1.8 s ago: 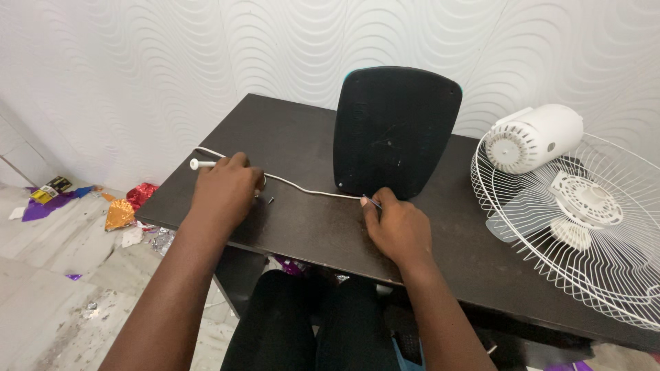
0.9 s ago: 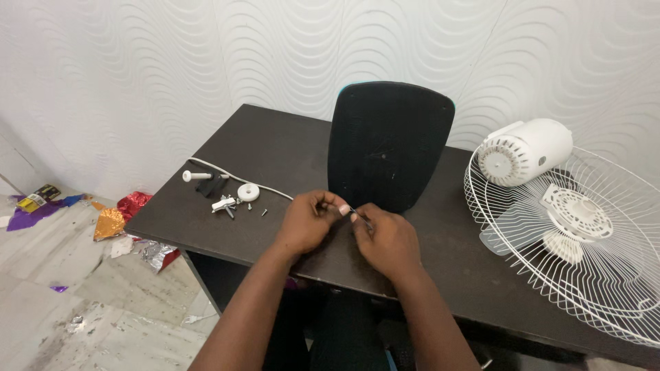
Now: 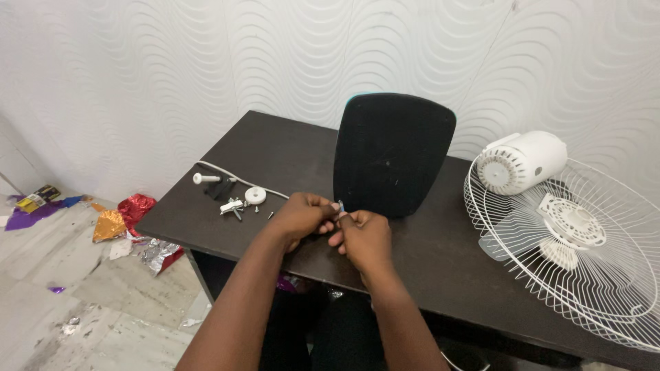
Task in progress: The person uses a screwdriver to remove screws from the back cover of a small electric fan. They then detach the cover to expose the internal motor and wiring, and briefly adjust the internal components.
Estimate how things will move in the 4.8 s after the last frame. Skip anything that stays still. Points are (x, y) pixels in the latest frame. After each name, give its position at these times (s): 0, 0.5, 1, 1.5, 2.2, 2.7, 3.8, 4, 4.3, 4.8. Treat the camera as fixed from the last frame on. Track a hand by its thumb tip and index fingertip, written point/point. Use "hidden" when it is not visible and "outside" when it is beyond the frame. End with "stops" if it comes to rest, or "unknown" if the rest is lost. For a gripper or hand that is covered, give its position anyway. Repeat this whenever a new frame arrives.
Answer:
left hand: (334, 207)/(336, 216) (339, 207)/(340, 218) (336, 205)/(339, 215) (333, 200)/(336, 209) (338, 191)/(333, 176) (338, 193)/(333, 178) (339, 193)/(333, 177) (338, 193)/(334, 178) (338, 193)/(333, 179) (343, 191)/(334, 182)
right hand: (342, 213)/(334, 224) (342, 217)/(335, 224) (343, 217)/(338, 223) (345, 216)/(341, 224) (346, 214)/(343, 225) (347, 213)/(344, 225) (348, 216)/(344, 229) (347, 213)/(344, 227) (343, 208)/(343, 221) (341, 208)/(347, 216)

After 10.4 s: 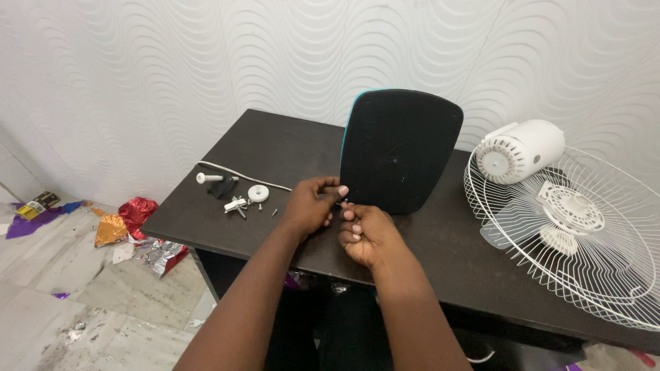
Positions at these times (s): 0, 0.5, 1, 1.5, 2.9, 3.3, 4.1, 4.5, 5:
small blue screwdriver: (345, 207) (345, 207) (345, 208) (345, 207) (343, 214) (347, 221) (350, 220) (347, 212) (345, 207)
right hand: (350, 208)/(347, 205) (350, 206)/(344, 206) (350, 205)/(345, 205) (349, 205)/(344, 205) (348, 214)/(336, 212) (350, 211)/(338, 216) (352, 213)/(342, 215) (350, 208)/(340, 212) (344, 203)/(345, 209)

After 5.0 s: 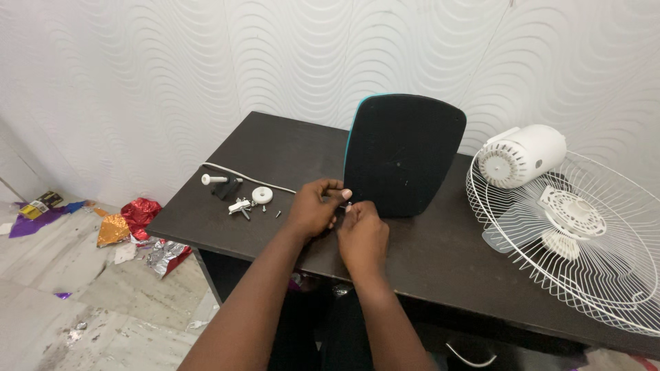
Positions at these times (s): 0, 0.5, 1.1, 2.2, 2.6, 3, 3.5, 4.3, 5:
left hand: (349, 193)/(343, 188) (350, 191)/(343, 186) (350, 190)/(343, 185) (349, 191)/(343, 187) (349, 192)/(344, 188) (345, 186)/(344, 190) (340, 185)/(334, 195) (354, 217)/(353, 231) (341, 216)/(345, 224)
right hand: (348, 205)/(349, 211) (356, 212)/(356, 207) (354, 214)/(355, 212) (349, 210)/(357, 210) (349, 212)/(350, 217) (346, 215)/(352, 210) (354, 208)/(354, 203) (356, 207)/(358, 202) (383, 200)/(426, 174)

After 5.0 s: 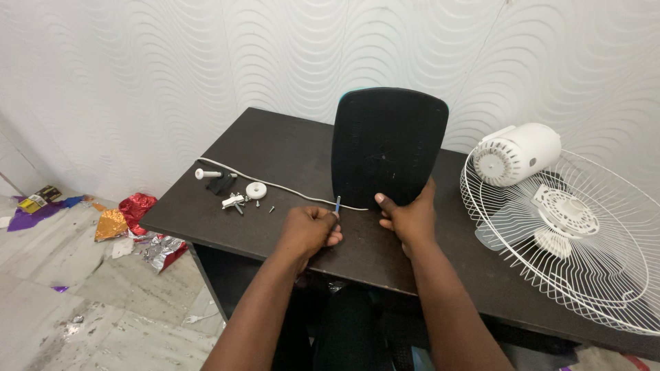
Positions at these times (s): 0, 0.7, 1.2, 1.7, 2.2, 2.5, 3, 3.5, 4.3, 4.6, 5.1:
left hand: (336, 214)/(340, 223) (335, 215)/(337, 222) (332, 216)/(335, 218) (334, 212)/(336, 221) (327, 211)/(334, 204) (334, 211)/(337, 218) (334, 209)/(329, 212) stops
right hand: (378, 199)/(422, 174) (375, 197)/(413, 185) (376, 199)/(415, 185) (377, 199)/(418, 184) (378, 201)/(417, 184) stops

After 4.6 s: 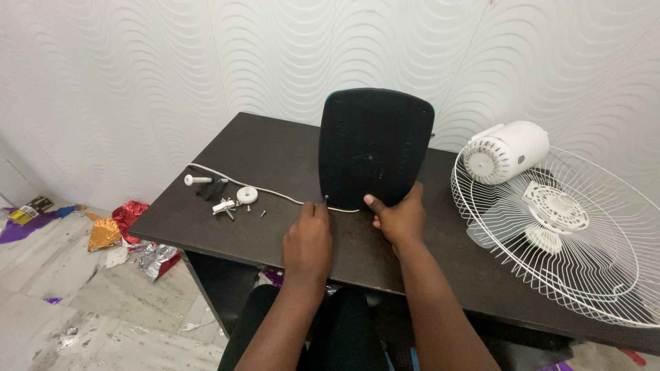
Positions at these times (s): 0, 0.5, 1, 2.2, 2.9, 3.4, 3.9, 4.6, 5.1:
small blue screwdriver: (325, 204) (324, 200) (321, 203) (309, 184) (299, 198) hidden hidden hidden hidden
left hand: (318, 220)/(318, 213) (321, 215)/(320, 212) (318, 199)/(323, 203) (308, 191)/(302, 186) (299, 204)/(290, 197) (329, 200)/(320, 199) (325, 198)/(315, 205) (325, 198)/(316, 199) (325, 198)/(317, 207)

